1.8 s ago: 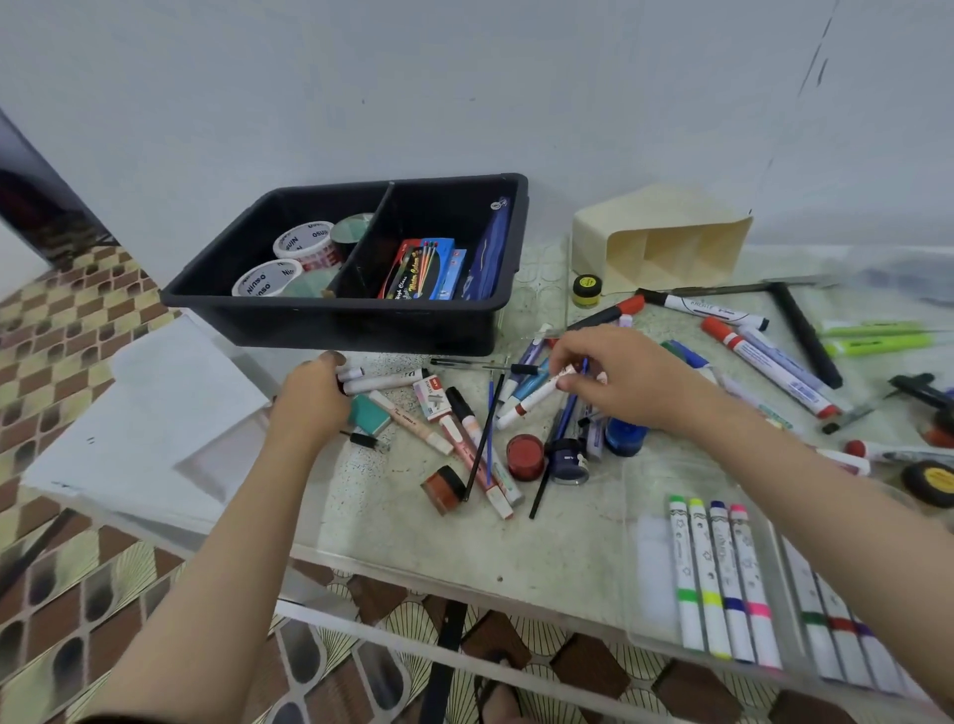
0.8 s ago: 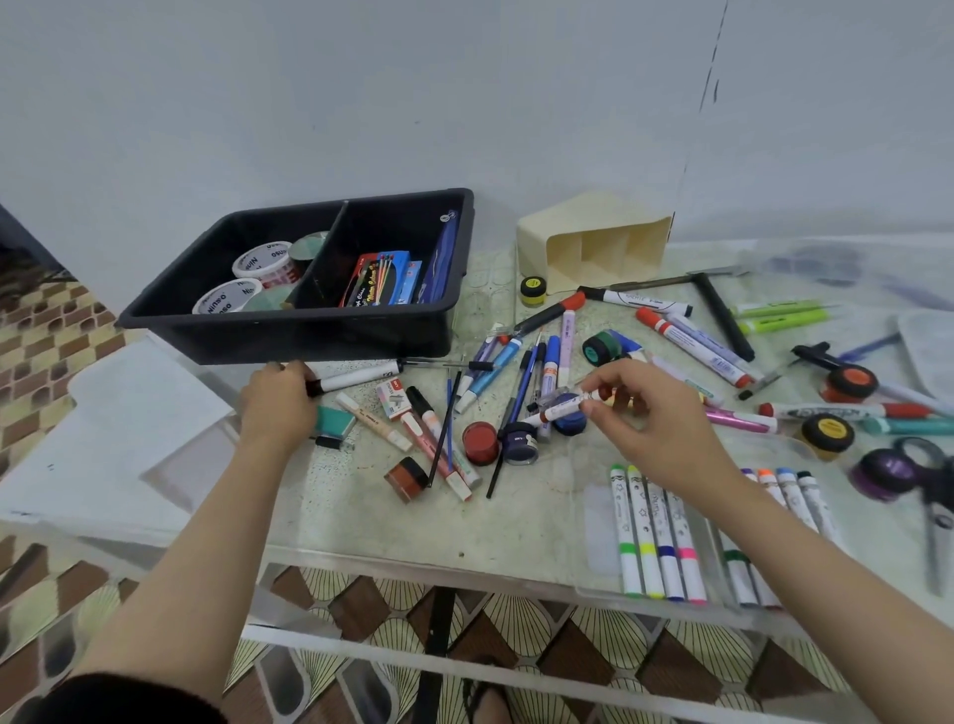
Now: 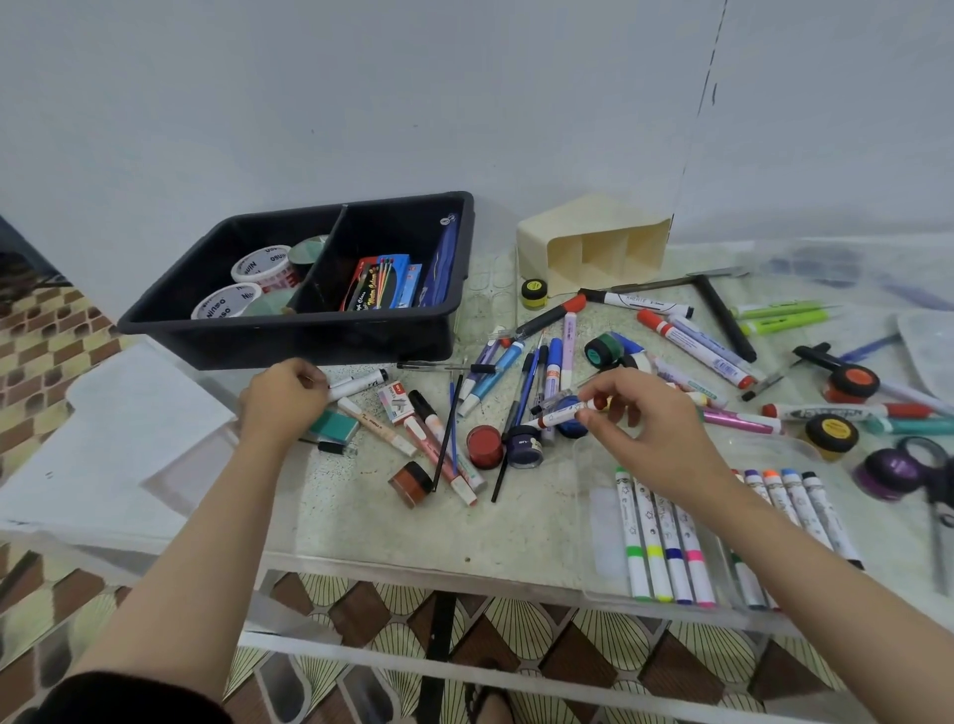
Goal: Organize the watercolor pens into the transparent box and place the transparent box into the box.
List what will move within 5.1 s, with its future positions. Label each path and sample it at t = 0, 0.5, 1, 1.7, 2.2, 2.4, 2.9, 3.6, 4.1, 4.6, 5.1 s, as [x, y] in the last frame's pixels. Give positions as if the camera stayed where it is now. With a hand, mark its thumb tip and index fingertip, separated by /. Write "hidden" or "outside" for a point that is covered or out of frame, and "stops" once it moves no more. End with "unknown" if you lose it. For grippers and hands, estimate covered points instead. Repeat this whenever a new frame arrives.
white watercolor pen with brown band: [566, 413] [560, 414] [595, 417] [649, 463] [617, 533] [602, 533] stops
white watercolor pen with red band: [338, 375] [345, 379] [364, 354] [520, 375] [583, 459] [598, 459] [589, 498] [590, 530] [586, 528] stops
white marker with black cap: [355, 385] [349, 412] stops
left hand: [319, 378]/[328, 381] [326, 380]/[342, 381] [357, 360]/[358, 343] [467, 385]/[486, 381] [553, 469]/[574, 489] [568, 481]/[581, 497] [591, 512]/[585, 532] [605, 524]/[618, 453] [612, 562]/[611, 470] stops
right hand: [580, 410]/[578, 398] [582, 404]/[585, 399] [626, 399]/[629, 397] [701, 424]/[696, 424] [626, 465]/[633, 478] [607, 482]/[607, 448] [600, 557]/[593, 457] [607, 562]/[594, 466] [610, 569]/[595, 465] [614, 575]/[595, 462] [640, 580]/[625, 458]

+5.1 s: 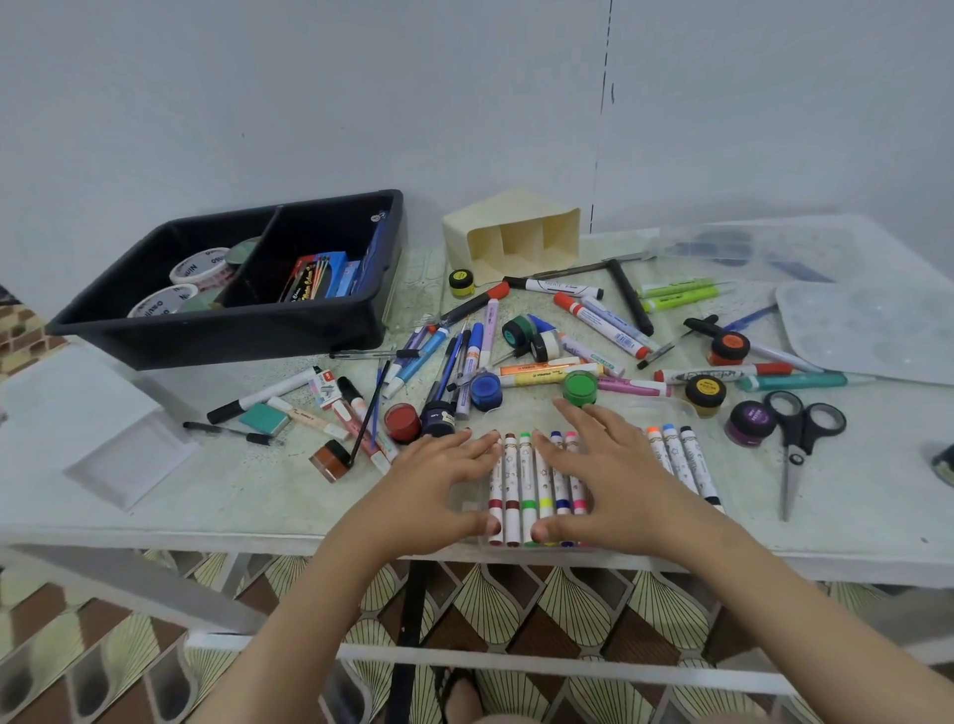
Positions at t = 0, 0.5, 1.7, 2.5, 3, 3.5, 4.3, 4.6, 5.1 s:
transparent hinged pen case: [593, 487] [593, 487] [572, 496] [551, 489] [574, 480] [573, 481] [568, 479] [569, 488] [572, 480]
left hand: [504, 515]/[508, 432] [502, 515]/[506, 431] [512, 570]/[483, 447] [472, 492]/[519, 443] [517, 553]/[527, 489] [530, 538]/[528, 489] [533, 537]/[529, 488] [538, 551]/[527, 503] [519, 488]/[508, 426]
right hand: [527, 528]/[524, 423] [527, 521]/[529, 422] [643, 443]/[619, 381] [575, 512]/[530, 445] [617, 488]/[590, 434] [612, 552]/[594, 468] [611, 529]/[594, 474] [609, 538]/[599, 490] [618, 497]/[578, 461]

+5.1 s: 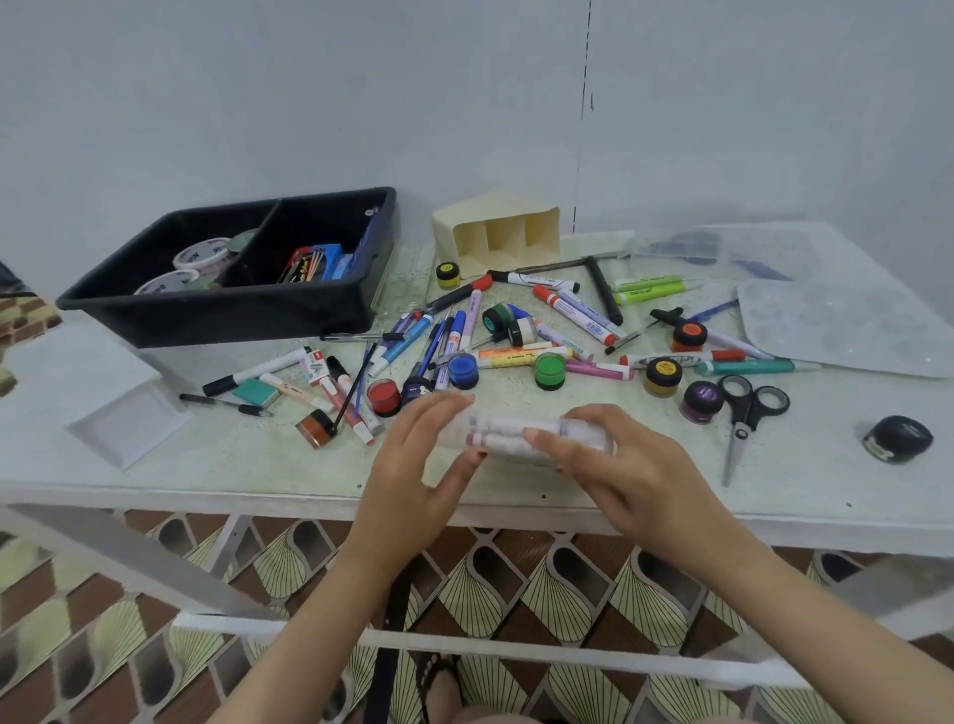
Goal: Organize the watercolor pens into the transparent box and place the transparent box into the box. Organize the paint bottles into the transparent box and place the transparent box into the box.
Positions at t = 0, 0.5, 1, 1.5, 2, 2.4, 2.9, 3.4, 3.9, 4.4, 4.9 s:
transparent hinged pen case: [529, 439] [456, 364] [337, 275] [312, 259] [298, 268] stops
long transparent plastic box: [718, 251] [718, 251] [718, 251] [718, 251] [718, 251] [718, 251] [714, 265] [686, 259] [628, 156] [561, 297] [533, 436]
left hand: [479, 443]/[471, 387] [399, 363]/[393, 316] [276, 264]/[284, 221] [225, 282]/[254, 247] [221, 280]/[256, 241] [301, 253]/[310, 225] [365, 277]/[374, 252] [375, 253]/[377, 252] [436, 252]/[439, 220] [459, 325]/[460, 293] [457, 492]/[447, 386]
right hand: [567, 453]/[532, 418] [500, 362]/[497, 329] [354, 267]/[342, 228] [308, 249]/[320, 220] [302, 262]/[306, 266] [392, 251]/[386, 227] [655, 270]/[667, 225] [671, 271]/[680, 216] [610, 152]/[684, 43] [581, 267]/[677, 185] [614, 426]/[648, 368]

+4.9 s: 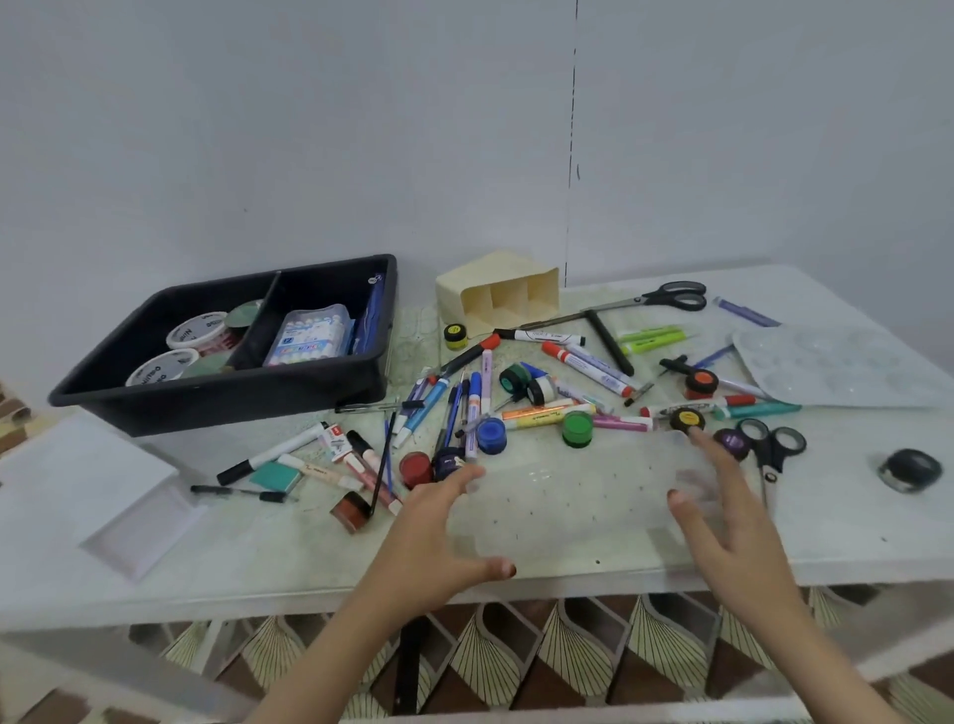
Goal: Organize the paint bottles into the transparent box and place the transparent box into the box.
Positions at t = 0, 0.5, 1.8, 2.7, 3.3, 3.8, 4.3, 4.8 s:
long transparent plastic box: [581, 500] [580, 518] [605, 505] stops
purple paint bottle: [730, 443] [730, 443] [674, 471] stops
green paint bottle: [577, 428] [577, 428] [581, 413] [632, 480] stops
orange paint bottle: [701, 384] [701, 384] [701, 384] [696, 391] [722, 373] [668, 421] [597, 488] [593, 486]
ochre yellow paint bottle: [687, 421] [687, 421] [687, 421] [687, 421] [685, 425] [594, 436] [556, 473] [566, 489]
left hand: [521, 570]/[494, 459] [523, 560]/[488, 458] [581, 408]/[578, 402] [649, 495]/[648, 447] [687, 436]/[682, 401] [604, 456]/[603, 413] [565, 494]/[564, 449] [579, 505]/[573, 460]
right hand: [667, 487]/[688, 426] [672, 504]/[679, 468] [685, 488]/[664, 466] [701, 405]/[688, 379] [731, 383]/[721, 347] [679, 429]/[670, 395] [616, 501]/[587, 476] [604, 494]/[578, 467]

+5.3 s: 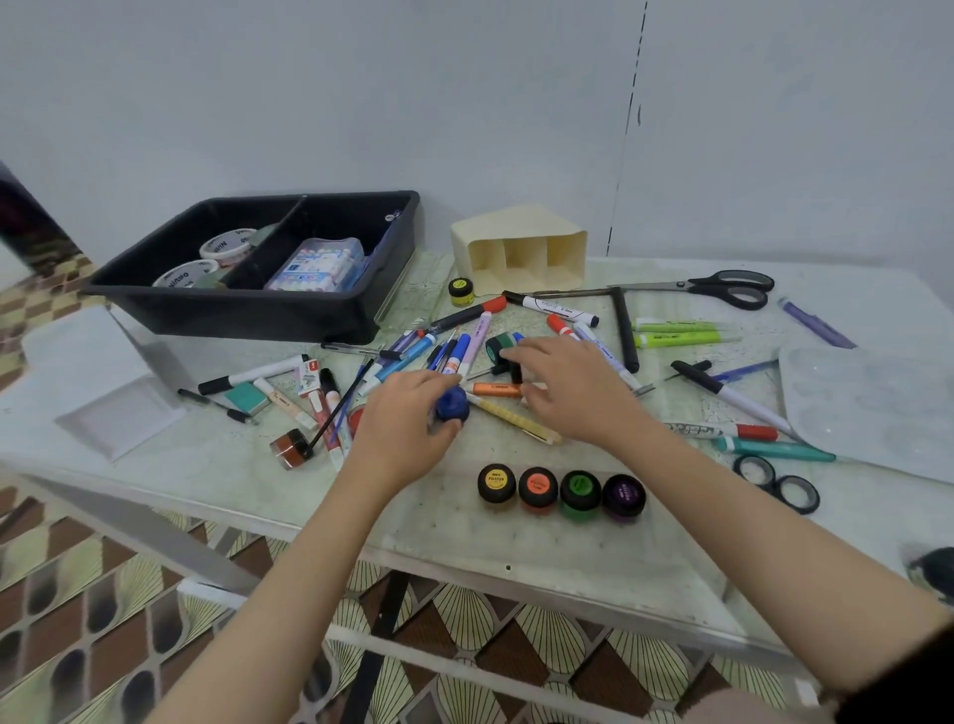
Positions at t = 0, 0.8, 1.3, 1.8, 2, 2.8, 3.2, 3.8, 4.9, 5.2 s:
blue paint bottle: [452, 405] [400, 410] [405, 454] [418, 476] stops
white paint bottle: [520, 372] [531, 363] [454, 478] stops
dark violet paint bottle: [399, 425] [399, 425] [399, 425] [399, 425] [399, 425] [395, 418] [403, 418] [409, 484] [415, 511] [412, 516]
teal green paint bottle: [501, 349] [501, 349] [501, 349] [501, 349] [501, 349] [499, 348] [500, 350] [491, 441] [452, 515] [450, 517]
left hand: [458, 415]/[459, 370] [388, 409]/[413, 385] [408, 470]/[406, 431] [418, 492]/[427, 449] [415, 489]/[424, 448] [416, 406]/[397, 388] [417, 421]/[406, 401] [421, 504]/[425, 461] [418, 517]/[434, 483] [411, 517]/[434, 484]
right hand: [519, 379]/[501, 344] [519, 365]/[518, 338] [458, 492]/[435, 462] [453, 488]/[436, 463] [451, 484]/[442, 466] [496, 349]/[481, 328] [491, 350]/[483, 325] [488, 458]/[472, 422] [438, 520]/[436, 483] [444, 519]/[442, 488]

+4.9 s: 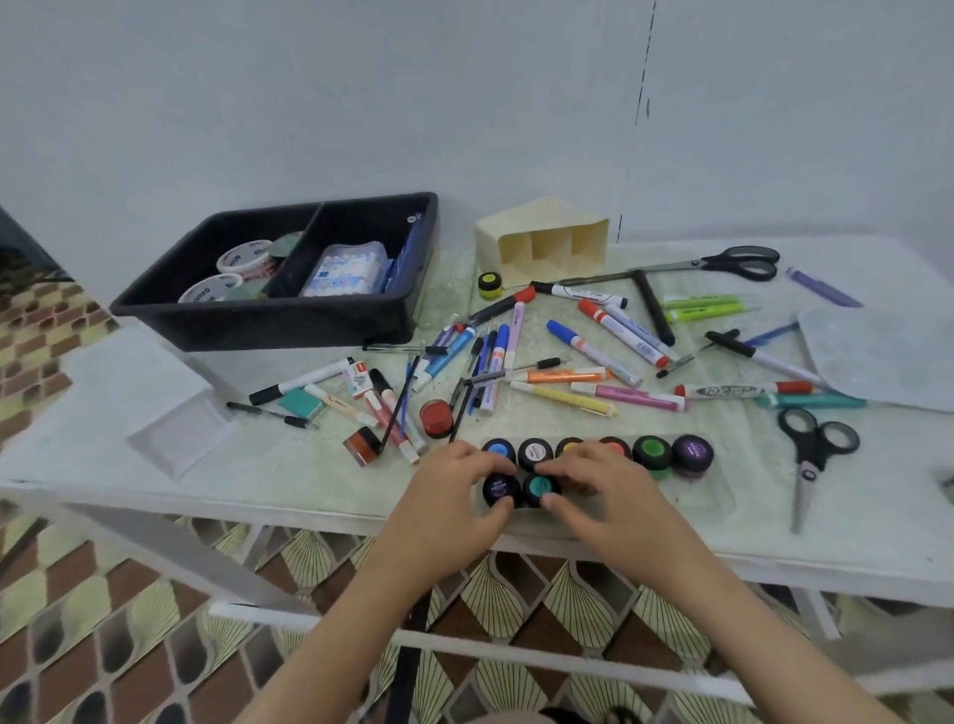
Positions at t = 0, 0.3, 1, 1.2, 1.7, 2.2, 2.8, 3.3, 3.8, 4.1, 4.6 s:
brown paint bottle: [362, 445] [362, 445] [363, 446] [351, 450] [418, 408] [544, 464] [579, 480] [576, 486] stops
red paint bottle: [435, 418] [435, 418] [430, 422] [438, 417] [584, 460] [620, 477] [620, 489] stops
black paint bottle: hidden [953, 490] [953, 490] [953, 490] [953, 490] [953, 490] [953, 490] [953, 490] [953, 490] outside [881, 446]
left hand: [513, 491]/[520, 459] [505, 492]/[520, 460] [375, 459]/[371, 419] [368, 451]/[369, 424] [423, 414]/[425, 391] [556, 486]/[548, 447] [588, 502]/[595, 461] [578, 494]/[586, 474] [587, 512]/[591, 475] [578, 460]/[586, 442] [532, 378]/[547, 368]
right hand: [536, 491]/[524, 459] [538, 490]/[529, 463] [433, 419]/[414, 387] [432, 418]/[435, 394] [569, 473]/[565, 450] [606, 497]/[613, 477] [609, 496]/[608, 484] [617, 490]/[603, 482] [767, 464]/[753, 445] [942, 479]/outside [831, 433]/[844, 421]

